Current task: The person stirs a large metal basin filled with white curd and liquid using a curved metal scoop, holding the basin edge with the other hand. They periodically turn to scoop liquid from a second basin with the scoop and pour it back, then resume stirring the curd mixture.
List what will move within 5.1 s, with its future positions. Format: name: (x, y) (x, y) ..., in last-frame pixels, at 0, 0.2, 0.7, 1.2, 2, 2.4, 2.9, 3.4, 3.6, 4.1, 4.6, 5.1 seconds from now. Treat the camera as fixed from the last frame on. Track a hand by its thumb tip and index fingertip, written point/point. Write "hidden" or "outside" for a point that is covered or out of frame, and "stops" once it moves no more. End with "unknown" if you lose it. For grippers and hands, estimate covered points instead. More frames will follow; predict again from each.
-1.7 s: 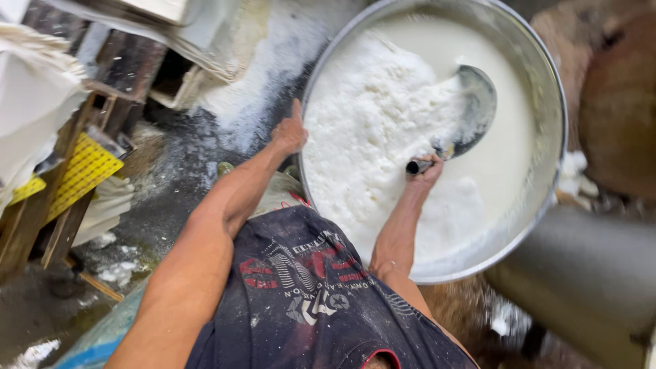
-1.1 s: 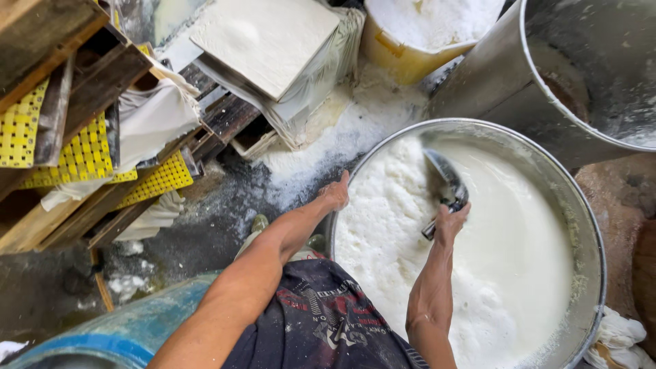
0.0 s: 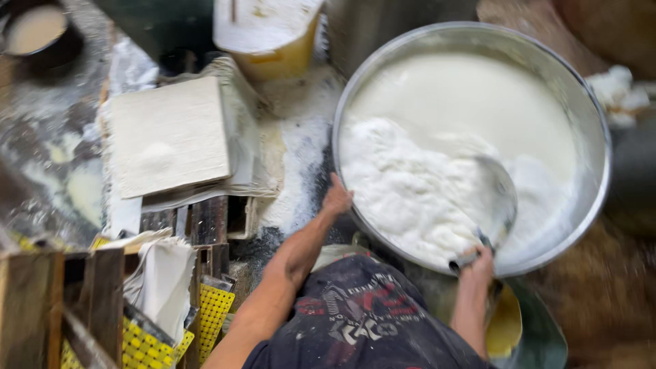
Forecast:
round metal scoop with tube handle: (494, 205) (489, 179) (452, 90) (428, 121) (484, 205) (451, 232) (482, 308) outside outside outside outside (449, 367)
left hand: (355, 189)/(328, 170) (350, 194)/(327, 172) (339, 200)/(315, 179) (337, 201)/(314, 180) (355, 194)/(348, 189) (357, 193)/(357, 191) (357, 180)/(355, 188) (395, 357)/(400, 341) outside outside (410, 311)/(421, 293) (401, 244)/(411, 227)
right hand: (481, 234)/(480, 240) (472, 213)/(466, 218) (453, 120)/(458, 114) (436, 139)/(452, 111) (480, 218)/(511, 208) (441, 244)/(471, 232) outside outside outside outside outside outside

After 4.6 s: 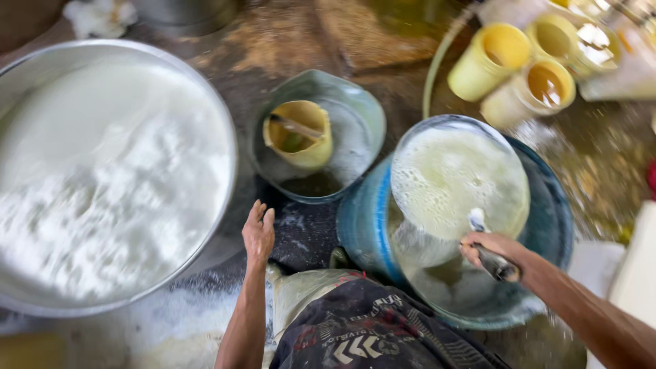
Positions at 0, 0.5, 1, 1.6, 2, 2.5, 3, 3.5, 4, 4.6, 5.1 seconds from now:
round metal scoop with tube handle: (461, 184) (308, 174) (221, 131) (493, 177) (468, 227) (470, 196) (405, 156) (260, 159) (178, 77) (47, 139) (13, 203)
left hand: (270, 210)/(257, 200) (217, 222)/(200, 214) (211, 220)/(204, 217) (366, 211)/(357, 189) (379, 214)/(369, 193) (336, 215)/(322, 199) (205, 264)/(218, 267) (162, 279)/(159, 285) (174, 273)/(157, 287) (169, 278)/(153, 303) (168, 278)/(154, 294)
right hand: (463, 239)/(468, 249) (343, 215)/(348, 222) (274, 166)/(279, 167) (476, 215)/(477, 217) (450, 254)/(450, 261) (455, 236)/(461, 244) (422, 209)/(421, 216) (296, 196)/(300, 198) (231, 109)/(233, 103) (81, 137)/(86, 140) (39, 191)/(25, 172)

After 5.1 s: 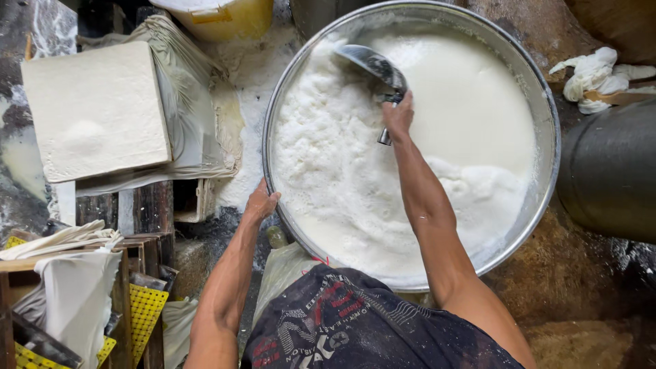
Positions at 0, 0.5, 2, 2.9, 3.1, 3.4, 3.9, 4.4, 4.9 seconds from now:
round metal scoop with tube handle: (377, 70) (390, 143) (402, 86) (393, 161) (409, 191) (428, 235) (423, 192) (390, 92) (361, 126)
right hand: (385, 94)/(409, 78) (395, 169)/(428, 145) (395, 121)/(394, 124) (397, 190)/(427, 170) (409, 214)/(444, 205) (410, 271)/(426, 262) (402, 221)/(396, 226) (391, 123)/(395, 118) (373, 151)/(394, 117)

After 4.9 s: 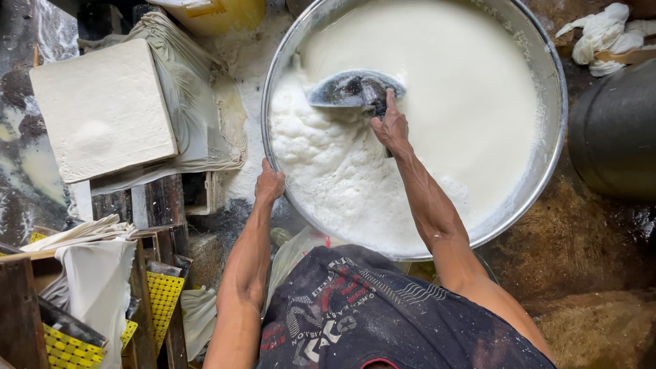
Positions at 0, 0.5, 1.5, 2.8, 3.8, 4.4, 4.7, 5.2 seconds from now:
round metal scoop with tube handle: (359, 92) (405, 144) (403, 136) (372, 128) (420, 157) (383, 45) (360, 68) (404, 128)
right hand: (372, 117)/(391, 81) (409, 174)/(439, 148) (392, 171)/(395, 171) (375, 155)/(407, 129) (400, 191)/(395, 198) (389, 81)/(395, 74) (374, 92)/(381, 72) (411, 151)/(438, 128)

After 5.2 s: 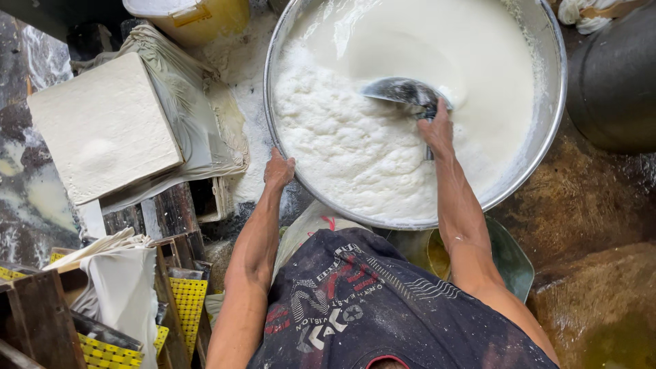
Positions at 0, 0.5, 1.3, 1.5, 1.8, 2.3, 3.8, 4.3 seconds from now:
round metal scoop with tube handle: (408, 95) (449, 154) (411, 65) (391, 27) (359, 13) (394, 77) (406, 314) outside
left hand: (294, 157)/(273, 145) (297, 155)/(279, 145) (294, 157)/(275, 142) (292, 155)/(273, 142) (291, 157)/(270, 144) (293, 156)/(278, 143) (292, 158)/(297, 158) (370, 348)/(384, 333)
right hand: (419, 117)/(442, 90) (445, 185)/(462, 172) (406, 100)/(405, 106) (395, 63)/(396, 64) (376, 45)/(380, 25) (402, 94)/(422, 62) outside outside

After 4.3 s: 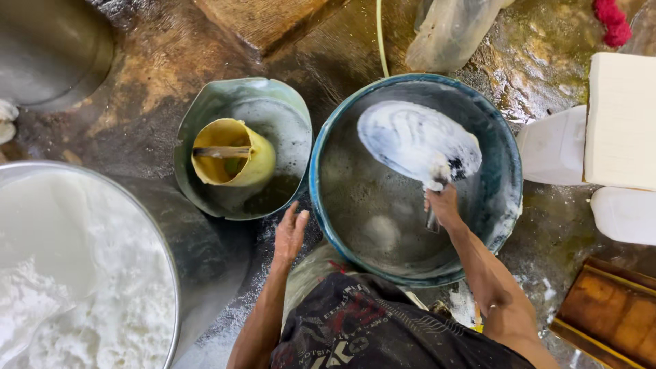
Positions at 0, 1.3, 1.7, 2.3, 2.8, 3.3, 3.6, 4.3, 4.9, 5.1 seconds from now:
round metal scoop with tube handle: (420, 146) (355, 136) (233, 194) (148, 182) (407, 125) (410, 171) (394, 153) (319, 142) (162, 224) (145, 219)
left hand: (305, 215)/(296, 203) (189, 330)/(202, 336) (181, 345)/(192, 341) (224, 299)/(229, 298) (297, 215)/(286, 199) (320, 216)/(312, 196) (317, 215)/(302, 198) (212, 315)/(215, 311) (165, 343)/(174, 340) (168, 343)/(177, 339)
right hand: (425, 186)/(427, 185) (393, 187)/(396, 194) (287, 216)/(292, 220) (215, 206)/(218, 203) (413, 173)/(414, 173) (395, 199)/(394, 203) (388, 193)/(393, 199) (359, 184)/(361, 192) (214, 229)/(219, 230) (197, 224)/(202, 224)

